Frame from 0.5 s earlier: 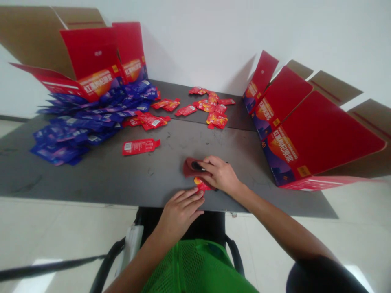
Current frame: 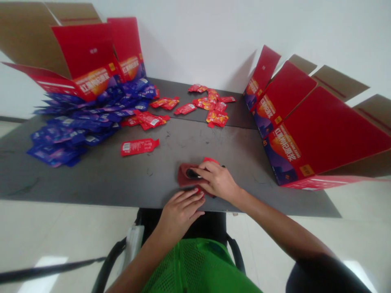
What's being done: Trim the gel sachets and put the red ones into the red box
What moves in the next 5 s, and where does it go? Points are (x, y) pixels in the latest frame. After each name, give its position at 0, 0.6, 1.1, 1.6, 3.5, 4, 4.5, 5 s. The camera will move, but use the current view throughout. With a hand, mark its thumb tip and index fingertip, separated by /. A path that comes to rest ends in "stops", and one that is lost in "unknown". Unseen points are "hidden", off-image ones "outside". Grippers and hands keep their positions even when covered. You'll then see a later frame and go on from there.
brown cloth with black piece: (188, 174) (226, 137) (230, 138) (231, 141) (212, 170) (212, 169) (236, 157) (230, 150)
red gel sachet: (205, 174) (210, 172) (211, 165) (201, 153) (247, 119) stops
red gel sachet: (219, 119) (219, 119) (219, 119) (219, 119) (223, 118) (225, 117) (222, 150) (207, 179)
left hand: (203, 210)/(206, 201) (212, 185)/(205, 167) (211, 173)/(207, 172) (204, 155)/(201, 162) (230, 124)/(220, 118) (230, 120)/(226, 117) (217, 141)/(215, 136) (203, 186)/(203, 173)
right hand: (199, 175)/(193, 166) (230, 141)/(229, 133) (234, 141)/(232, 135) (235, 142)/(231, 137) (212, 172)/(210, 168) (213, 171)/(211, 168) (229, 152)/(227, 150) (230, 150)/(228, 147)

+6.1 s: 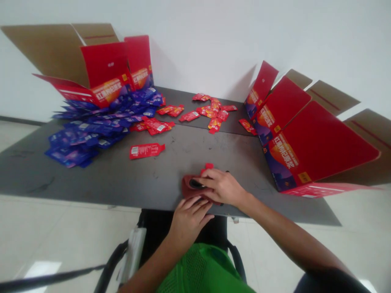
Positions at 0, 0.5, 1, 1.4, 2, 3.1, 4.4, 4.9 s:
brown cloth with black piece: (192, 186) (192, 184) (191, 185) (199, 163) (193, 170) (200, 160) (227, 148) (229, 147)
red gel sachet: (206, 177) (207, 176) (206, 176) (207, 185) (207, 187) (208, 184) (206, 185) (218, 179)
left hand: (213, 214)/(212, 204) (213, 214)/(212, 204) (212, 214)/(212, 205) (213, 214)/(212, 204) (212, 213)/(212, 205) (212, 214)/(213, 204) (215, 176)/(211, 166) (210, 190)/(213, 191)
right hand: (203, 184)/(196, 175) (202, 183)/(196, 175) (201, 186)/(195, 178) (206, 171)/(201, 161) (202, 176)/(197, 167) (205, 168)/(201, 159) (230, 148)/(227, 141) (231, 147)/(230, 141)

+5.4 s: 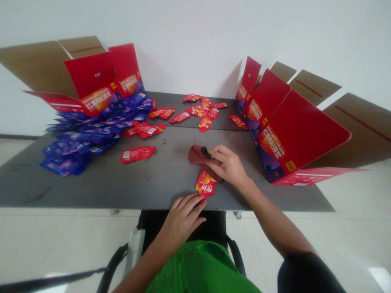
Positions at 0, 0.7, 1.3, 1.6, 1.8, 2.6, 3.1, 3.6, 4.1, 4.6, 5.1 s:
brown cloth with black piece: (200, 156) (194, 176) (197, 168) (194, 166) (193, 175) (207, 152) (223, 143) (225, 152) (224, 157) (225, 160) (221, 155)
red gel sachet: (206, 181) (205, 189) (206, 185) (206, 185) (203, 189) (208, 179) (211, 177) (204, 167) (237, 122) (242, 124) (240, 121)
left hand: (204, 218)/(207, 203) (201, 210)/(207, 203) (201, 210)/(207, 202) (201, 210)/(207, 202) (201, 210)/(207, 202) (205, 211)/(207, 202) (210, 186)/(206, 170) (207, 167)/(202, 171) (243, 120)/(241, 124) (251, 121)/(248, 121) (215, 116)/(211, 115)
right hand: (206, 164)/(202, 156) (201, 178)/(196, 170) (202, 172)/(198, 164) (201, 173)/(197, 164) (198, 179)/(194, 171) (210, 156)/(208, 148) (228, 145)/(225, 138) (225, 151)/(222, 145) (221, 154)/(219, 148) (221, 154)/(220, 154) (220, 154)/(216, 149)

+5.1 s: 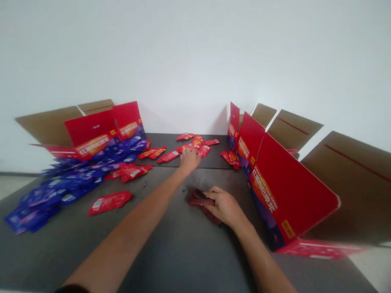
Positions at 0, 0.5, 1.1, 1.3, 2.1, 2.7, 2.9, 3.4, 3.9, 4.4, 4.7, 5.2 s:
brown cloth with black piece: (203, 204) (202, 203) (209, 205) (205, 202) (196, 198) (167, 201) (149, 241) (148, 238) (150, 230) (153, 221) (171, 200) (159, 220)
red gel sachet: (190, 158) (194, 162) (192, 198) (180, 226) (176, 227) (179, 226) (180, 220) (180, 223) (178, 232) (178, 234) (180, 225) (179, 236)
left hand: (201, 155)/(199, 154) (196, 161)/(192, 158) (186, 191)/(186, 199) (174, 221)/(176, 220) outside/(179, 271) outside/(181, 269) stops
right hand: (201, 202)/(198, 195) (201, 202)/(197, 197) (204, 201)/(201, 196) (204, 200)/(202, 192) (195, 199)/(196, 191) (168, 206)/(168, 195) (158, 235)/(154, 224) (158, 235)/(153, 224) (159, 232)/(155, 219) (161, 228)/(157, 214) (173, 205)/(171, 196) (164, 224)/(161, 212)

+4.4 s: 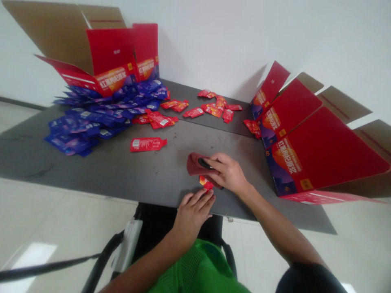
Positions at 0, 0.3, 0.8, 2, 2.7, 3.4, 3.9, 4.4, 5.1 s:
brown cloth with black piece: (199, 165) (205, 153) (198, 166) (230, 148) (221, 151) (196, 169) (211, 157) (219, 155) (229, 145)
red gel sachet: (206, 178) (208, 173) (208, 180) (218, 168) (217, 177) (204, 184) (210, 179) (210, 179) (213, 177)
left hand: (212, 213)/(215, 198) (211, 213)/(215, 198) (211, 213)/(216, 198) (213, 172)/(211, 158) (203, 209)/(206, 195) (206, 214)/(204, 195) (206, 215)/(205, 196) (206, 214)/(205, 196) (207, 200)/(205, 188)
right hand: (206, 171)/(201, 161) (207, 157)/(205, 150) (203, 169)/(199, 161) (232, 147)/(230, 141) (222, 153)/(219, 147) (205, 172)/(201, 162) (213, 162)/(212, 153) (221, 158)/(219, 151) (233, 148)/(232, 140)

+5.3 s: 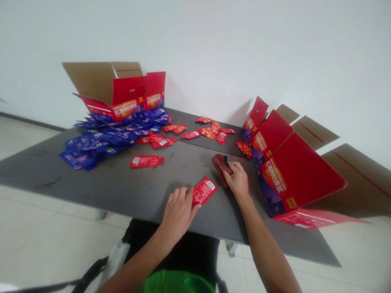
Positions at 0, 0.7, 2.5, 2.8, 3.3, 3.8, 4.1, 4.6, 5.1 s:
red gel sachet: (203, 191) (208, 189) (251, 156) (247, 160) (250, 153) stops
red gel sachet: (146, 162) (146, 162) (146, 162) (146, 162) (146, 162) (153, 165) (183, 192) (189, 197) (189, 199)
left hand: (198, 202)/(195, 188) (201, 197)/(198, 195) (256, 146)/(254, 148) (257, 153)/(255, 155) (177, 147)/(173, 141) (159, 170)/(156, 160) (184, 200)/(187, 184) (200, 207)/(196, 205) (193, 230)/(196, 214)
right hand: (223, 168)/(222, 163) (226, 170)/(225, 168) (221, 171)/(219, 170) (222, 171)/(220, 170) (219, 168)/(218, 163) (219, 168)/(218, 164) (219, 168)/(218, 163) (220, 170)/(219, 164) (221, 173)/(220, 167)

